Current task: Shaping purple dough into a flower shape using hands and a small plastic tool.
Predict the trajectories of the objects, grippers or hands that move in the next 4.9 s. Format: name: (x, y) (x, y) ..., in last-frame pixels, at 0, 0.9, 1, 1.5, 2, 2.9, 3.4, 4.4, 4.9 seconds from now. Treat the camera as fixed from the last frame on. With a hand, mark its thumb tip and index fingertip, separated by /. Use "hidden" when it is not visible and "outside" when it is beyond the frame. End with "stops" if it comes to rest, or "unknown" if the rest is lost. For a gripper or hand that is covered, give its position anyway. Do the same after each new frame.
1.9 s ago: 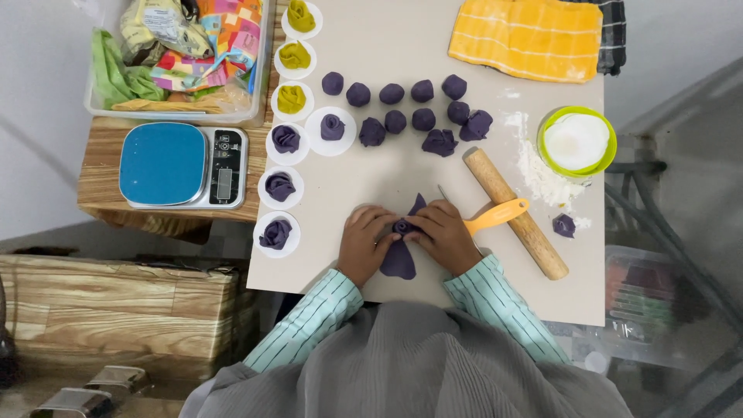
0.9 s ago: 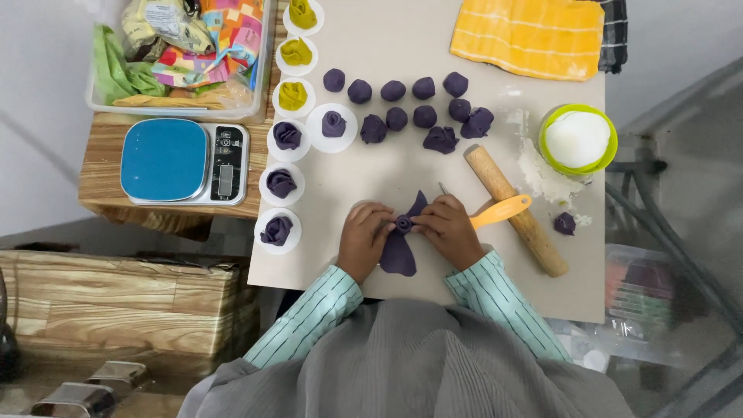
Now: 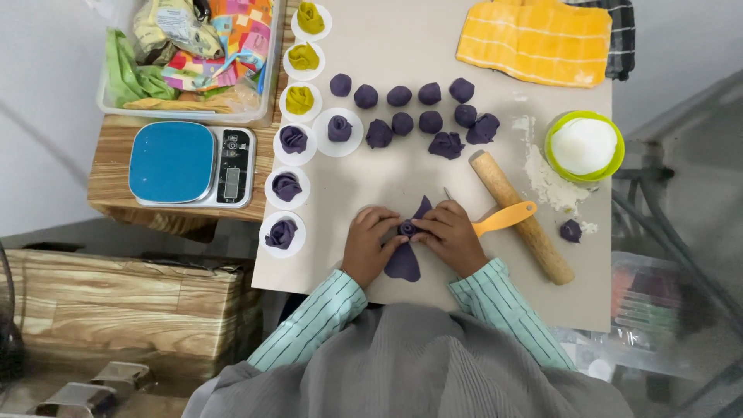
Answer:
orange plastic scraper: (502, 219) (502, 219) (502, 219) (502, 219) (502, 219) (534, 232) (512, 261) (491, 252) (470, 257)
thin metal chopsticks: (447, 194) (447, 194) (447, 194) (447, 194) (447, 194) (488, 196) (502, 233) stops
left hand: (408, 231)/(403, 219) (407, 233)/(401, 219) (408, 233)/(401, 219) (407, 232)/(401, 220) (407, 232)/(402, 220) (408, 229)/(404, 216) (411, 200)/(416, 193) (426, 199)/(431, 190) (452, 277)/(445, 234)
right hand: (411, 232)/(412, 220) (418, 227)/(417, 224) (418, 227)/(417, 223) (417, 228)/(416, 224) (416, 229)/(416, 223) (459, 216)/(458, 214) (446, 228)/(448, 219) (497, 268)/(503, 256) (473, 265)/(469, 253)

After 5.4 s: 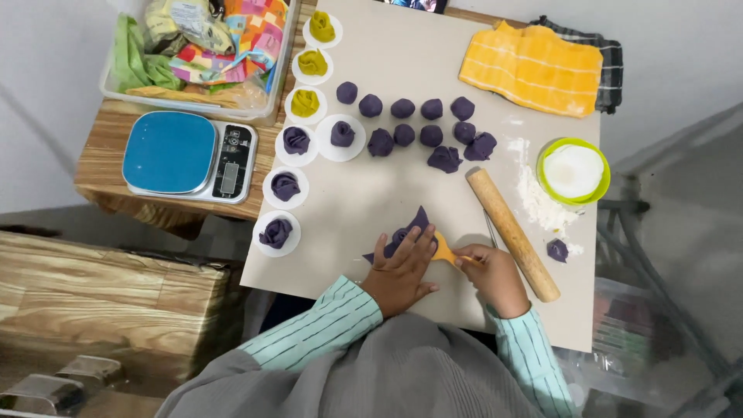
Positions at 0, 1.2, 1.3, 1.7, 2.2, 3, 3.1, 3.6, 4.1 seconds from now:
orange plastic scraper: (456, 257) (454, 245) (454, 243) (449, 237) (445, 244) (454, 240) (456, 239) (473, 236) (473, 236)
flat purple dough petal: (420, 221) (420, 221) (420, 221) (420, 221) (420, 221) (424, 236) (423, 234) (421, 231) (417, 231)
left hand: (439, 287)/(435, 243) (437, 284)/(428, 243) (436, 283)/(430, 242) (436, 284)/(429, 244) (418, 266)/(417, 236) (423, 225)/(426, 216) (421, 224)/(422, 216) stops
right hand: (458, 261)/(455, 255) (459, 240)/(459, 233) (458, 239)/(458, 231) (449, 228)/(449, 221) (451, 235)/(452, 227) (461, 229)/(461, 221) (463, 230)/(462, 224) (428, 233)/(432, 219) (425, 237)/(426, 234)

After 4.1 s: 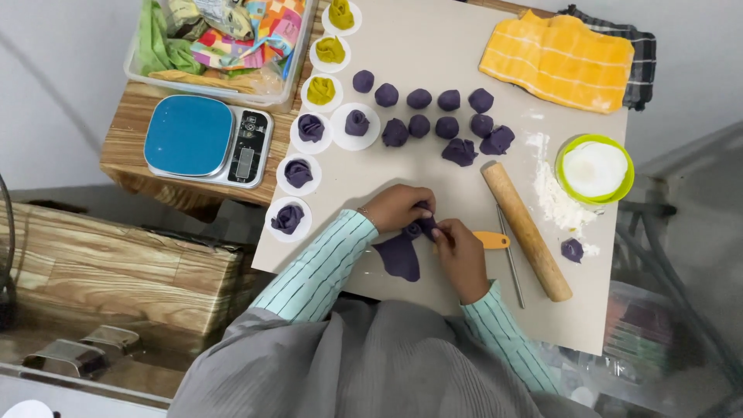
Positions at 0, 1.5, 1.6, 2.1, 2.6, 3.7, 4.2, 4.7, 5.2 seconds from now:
orange plastic scraper: (485, 239) (485, 239) (485, 239) (485, 239) (485, 239) (465, 233) (461, 227) (461, 211) (465, 207)
flat purple dough petal: (427, 225) (422, 234) (422, 234) (419, 238) (417, 240) hidden hidden hidden hidden
left hand: (430, 213)/(433, 210) (424, 206)/(424, 205) (425, 206)/(423, 205) (416, 207)/(417, 205) (408, 211)/(414, 214) (411, 243)/(405, 235) (414, 248)/(402, 240) (416, 246)/(403, 238) (409, 240)/(402, 237)
right hand: (435, 231)/(436, 229) (430, 229)/(426, 225) (432, 231)/(426, 226) (429, 238)/(425, 231) (424, 241)/(424, 240) (418, 244)/(419, 248) (425, 249)/(415, 248) (440, 242)/(433, 233) (421, 240)/(416, 220)

